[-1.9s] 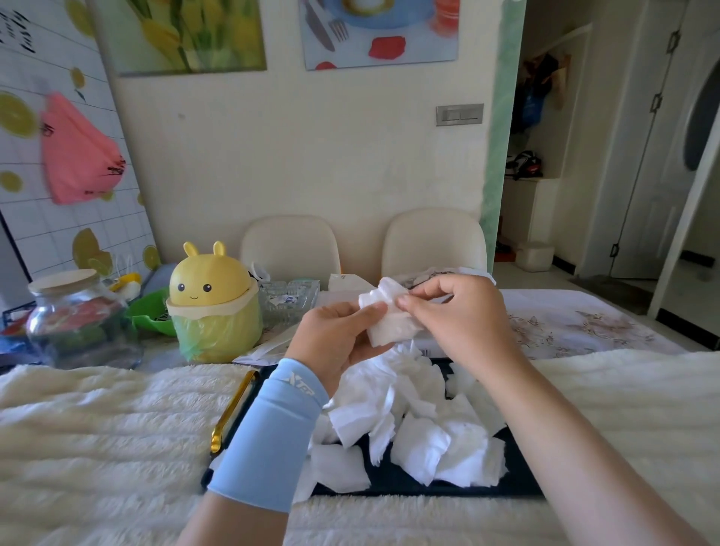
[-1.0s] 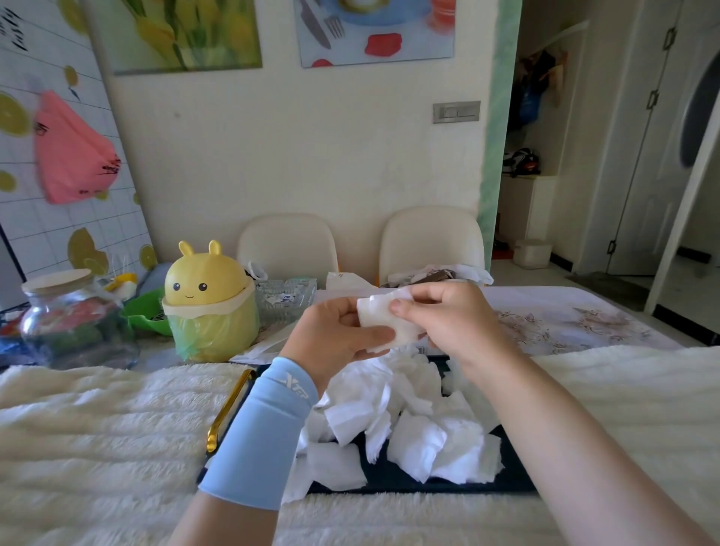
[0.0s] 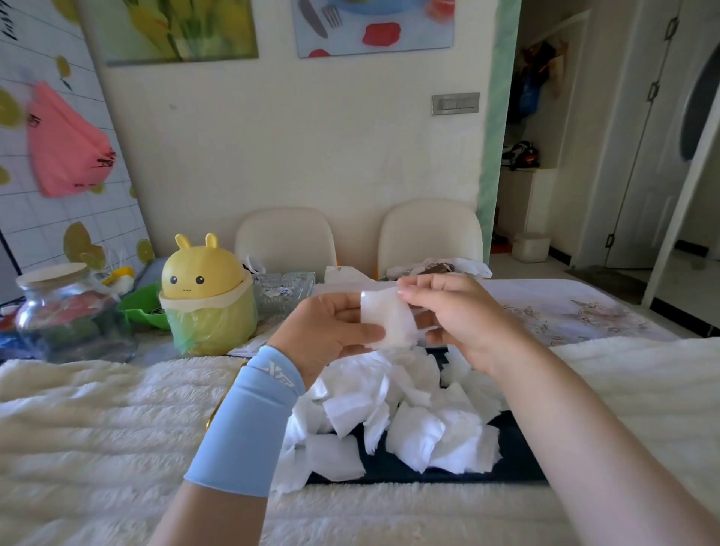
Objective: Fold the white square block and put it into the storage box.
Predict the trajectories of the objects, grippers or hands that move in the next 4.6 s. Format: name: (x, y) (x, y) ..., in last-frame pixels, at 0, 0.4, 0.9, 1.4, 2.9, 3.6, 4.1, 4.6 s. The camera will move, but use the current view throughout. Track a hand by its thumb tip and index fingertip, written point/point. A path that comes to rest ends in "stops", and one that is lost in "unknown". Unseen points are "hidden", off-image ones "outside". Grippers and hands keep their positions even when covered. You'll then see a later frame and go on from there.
stack of white cotton pads: (388, 319) (360, 305) (365, 309) (375, 321) (387, 330) (334, 300) (335, 304) (364, 300)
white cotton pad: hidden (406, 374) (402, 288) (388, 308) (400, 326) hidden hidden hidden
white cotton pad: hidden hidden (367, 395) (367, 395) (367, 395) (360, 398) (374, 309) (381, 298)
left hand: (380, 334)/(382, 309) (348, 303)/(353, 300) (359, 303)/(362, 299) (360, 298)/(376, 302) (384, 302)/(396, 313) (334, 307)/(327, 292) (329, 292)/(330, 302) (363, 289)/(365, 295)
right hand: (396, 291)/(394, 286) (408, 403)/(417, 386) (402, 281)/(399, 277) (387, 297)/(394, 293) (393, 317)/(393, 300) (355, 393)/(363, 367) (388, 306)/(381, 291) (397, 285)/(390, 281)

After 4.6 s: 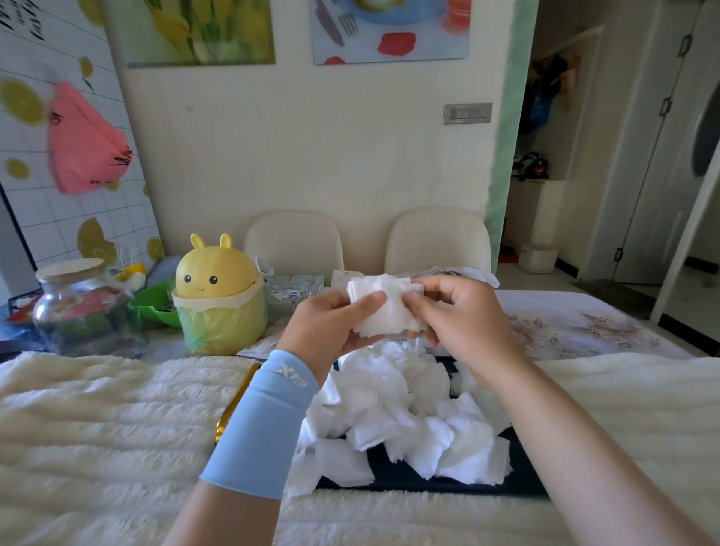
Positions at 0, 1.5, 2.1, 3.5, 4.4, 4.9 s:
stack of white cotton pads: (378, 305) (398, 311) (401, 322) (367, 318) (369, 307) hidden
left hand: (377, 295)/(379, 301) (371, 294)/(383, 305) (392, 334)/(392, 315) (355, 306)/(357, 301) (367, 308)/(368, 299) (383, 335)/(388, 336)
right hand: (412, 292)/(405, 288) (411, 287)/(417, 284) (410, 303)/(399, 298) (378, 307)/(376, 319) (390, 305)/(384, 310) (384, 351)/(385, 354)

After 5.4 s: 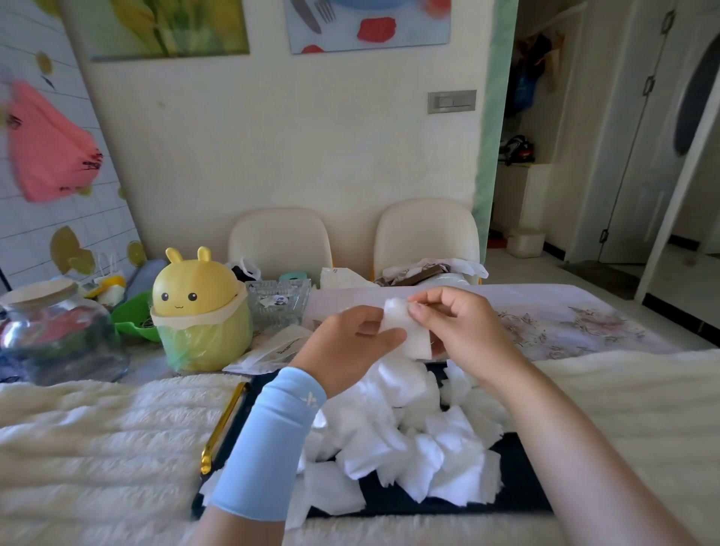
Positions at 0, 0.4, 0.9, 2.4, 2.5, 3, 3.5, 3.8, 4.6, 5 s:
stack of white cotton pads: (406, 329) (396, 334) (385, 329) (380, 327) (365, 326) (367, 336) (379, 343) (386, 339) (365, 335) (373, 340)
white cotton pad: hidden hidden hidden hidden hidden (424, 343) (393, 341) hidden hidden hidden
white cotton pad: hidden hidden hidden hidden hidden hidden hidden hidden (386, 308) (384, 328)
left hand: (400, 331)/(393, 321) (377, 333)/(381, 329) (372, 347)/(386, 331) (371, 323)/(377, 327) (357, 323)/(361, 327) (357, 329)/(359, 330) (378, 316)/(393, 331) (371, 332)/(384, 335) (354, 321)/(364, 328) (369, 311)/(385, 323)
right hand: (412, 304)/(407, 302) (396, 321)/(394, 308) (385, 324)/(396, 310) (395, 326)/(399, 288) (410, 345)/(391, 322) (422, 333)/(416, 333) (387, 332)/(387, 306) (394, 326)/(391, 316) (398, 299)/(392, 301) (389, 314)/(391, 313)

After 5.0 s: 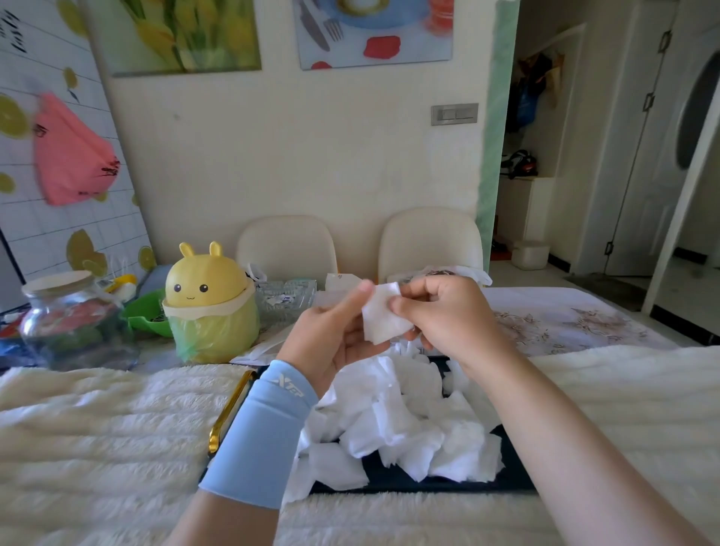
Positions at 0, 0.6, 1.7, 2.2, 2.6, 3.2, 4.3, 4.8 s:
stack of white cotton pads: (377, 322) (343, 322) (409, 367) (424, 358) (417, 332) (392, 315) (361, 320) (339, 313)
white cotton pad: (394, 417) (392, 418) (392, 322) (389, 328) (373, 320) hidden hidden hidden
left hand: (373, 293)/(388, 308) (339, 329)/(343, 321) (389, 342)/(399, 335) (394, 336)/(406, 335) (370, 314)/(382, 323) (371, 305)/(391, 313) (358, 329)/(363, 321) (330, 309)/(330, 324)
right hand: (392, 298)/(394, 298) (379, 403)/(368, 395) (391, 311)/(391, 299) (386, 306)/(389, 277) (406, 331)/(407, 324) (388, 314)/(391, 292) (381, 299)/(398, 316) (408, 306)/(403, 314)

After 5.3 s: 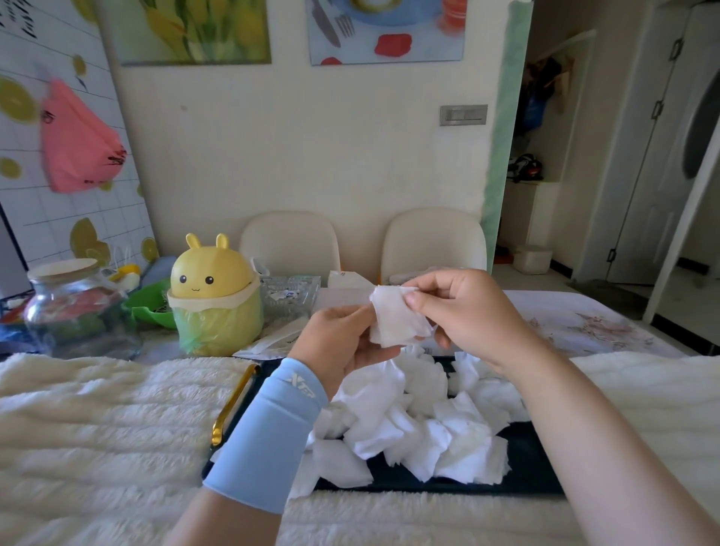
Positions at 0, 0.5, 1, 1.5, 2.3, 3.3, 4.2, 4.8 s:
stack of white cotton pads: (387, 322) (394, 319) (342, 306) (371, 323) (388, 325) (326, 302) (363, 324) (388, 315)
white cotton pad: (371, 390) (371, 390) (369, 392) (398, 323) hidden hidden hidden hidden
white cotton pad: hidden hidden hidden hidden hidden (357, 340) (400, 313) (396, 306)
left hand: (377, 307)/(394, 319) (393, 324)/(398, 321) (341, 320)/(340, 308) (369, 323)/(376, 320) (383, 340)/(389, 321) (319, 295)/(322, 309) (363, 315)/(363, 323) (382, 302)/(393, 312)
right hand: (410, 293)/(401, 297) (409, 294)/(400, 292) (367, 407)/(358, 388) (401, 314)/(386, 302) (388, 314)/(390, 300) (378, 337)/(383, 343) (404, 317)/(397, 306) (400, 304)/(402, 303)

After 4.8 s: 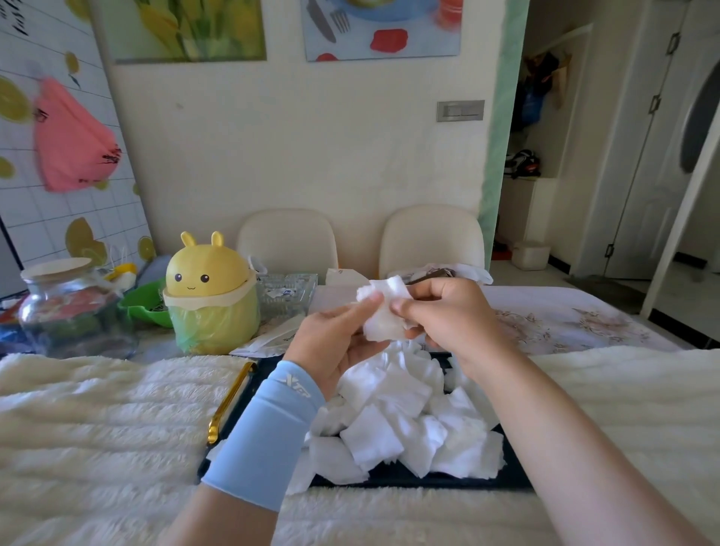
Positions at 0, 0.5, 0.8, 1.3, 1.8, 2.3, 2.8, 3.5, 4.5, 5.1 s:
stack of white cotton pads: (384, 312) (382, 308) (382, 308) (387, 316) (390, 321) (385, 289) (370, 317) (370, 313) (371, 310) hidden
white cotton pad: (403, 392) (403, 392) (403, 392) (403, 392) (403, 392) (403, 392) (403, 392) (403, 392) (407, 370) (363, 315)
left hand: (377, 298)/(389, 308) (374, 318)/(384, 318) (367, 321)/(382, 316) (379, 321)/(386, 315) (383, 340)/(378, 303) (366, 294)/(368, 286) (358, 325)/(365, 298) (380, 326)/(372, 302) (383, 336)/(391, 333) (351, 315)/(358, 314)
right hand: (396, 301)/(398, 299) (405, 284)/(411, 292) (390, 295)/(399, 298) (392, 298)/(400, 280) (379, 318)/(380, 317) (394, 292)/(401, 292) (367, 311)/(381, 320) (385, 313)/(375, 313) (403, 361)/(403, 358) (393, 318)/(388, 320)

